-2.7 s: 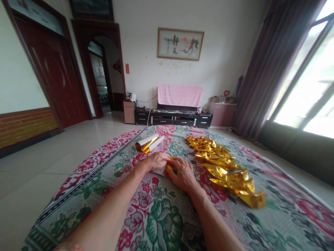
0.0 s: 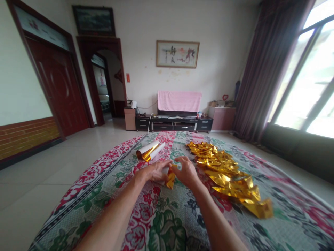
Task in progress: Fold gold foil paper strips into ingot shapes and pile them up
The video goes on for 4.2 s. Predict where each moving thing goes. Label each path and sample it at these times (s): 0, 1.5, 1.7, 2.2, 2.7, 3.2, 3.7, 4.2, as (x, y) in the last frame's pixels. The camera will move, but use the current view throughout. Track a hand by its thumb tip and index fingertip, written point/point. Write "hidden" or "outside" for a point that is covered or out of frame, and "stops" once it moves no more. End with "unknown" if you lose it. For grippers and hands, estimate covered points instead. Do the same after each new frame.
left hand: (167, 179)/(174, 162) (165, 165)/(168, 166) (167, 166)/(169, 169) stops
right hand: (174, 167)/(174, 162) (171, 176)/(169, 174) (171, 175)/(168, 173) (172, 176)/(168, 174) (171, 176)/(169, 175) (171, 176)/(169, 175) (171, 176)/(169, 175) (171, 176)/(168, 172)

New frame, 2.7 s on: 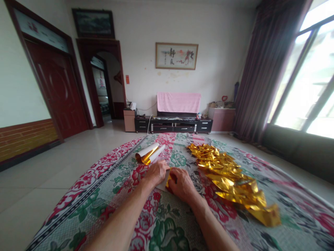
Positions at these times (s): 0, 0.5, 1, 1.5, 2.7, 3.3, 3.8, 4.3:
left hand: (167, 169)/(170, 172) (168, 168)/(171, 170) (168, 168)/(168, 172) (169, 168)/(169, 171) (168, 171)/(170, 171) (166, 173)/(169, 175) (161, 170)/(166, 173) (159, 172)/(163, 176)
right hand: (172, 180)/(169, 179) (172, 180)/(170, 179) (171, 180)/(170, 179) (172, 180)/(169, 176) (174, 171)/(170, 171) (173, 167)/(171, 172) stops

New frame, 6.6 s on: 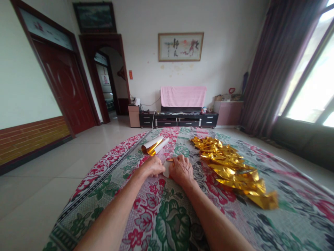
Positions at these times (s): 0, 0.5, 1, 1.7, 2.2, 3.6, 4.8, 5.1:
left hand: (162, 171)/(160, 174) (159, 174)/(165, 172) (166, 170)/(168, 172) (167, 172)/(166, 173) (166, 175)/(166, 175) (165, 171)/(168, 171) stops
right hand: (173, 164)/(174, 162) (173, 163)/(174, 162) (172, 163)/(173, 163) (173, 163)/(174, 163) (174, 163)/(174, 163) (170, 172)/(167, 165) (172, 176)/(168, 167) (172, 176)/(167, 167)

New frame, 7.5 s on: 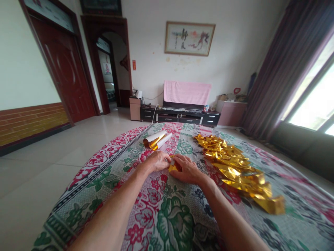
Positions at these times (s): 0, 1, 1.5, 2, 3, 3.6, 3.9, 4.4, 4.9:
left hand: (169, 165)/(170, 163) (164, 165)/(170, 163) (169, 165)/(171, 161) (170, 166)/(172, 166) (171, 166)/(170, 166) (167, 170)/(169, 170) stops
right hand: (171, 172)/(170, 160) (177, 168)/(172, 161) (176, 171)/(171, 164) (173, 170)/(172, 165) (177, 170)/(171, 167) (176, 169)/(172, 170) (174, 166)/(173, 171) (172, 167)/(172, 170) (171, 164)/(172, 170)

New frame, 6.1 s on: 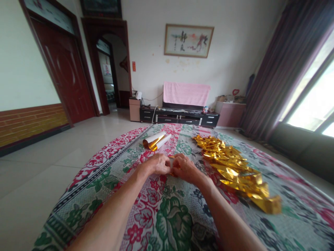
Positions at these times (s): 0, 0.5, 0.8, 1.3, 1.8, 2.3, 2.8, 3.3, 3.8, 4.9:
right hand: (174, 170)/(174, 168) (175, 171)/(173, 172) (175, 171)/(173, 172) (177, 168)/(173, 172) (176, 174)/(173, 172) (179, 165)/(173, 168) (178, 172)/(174, 169) (178, 167)/(173, 170) (173, 172)/(173, 166) (171, 172)/(173, 166)

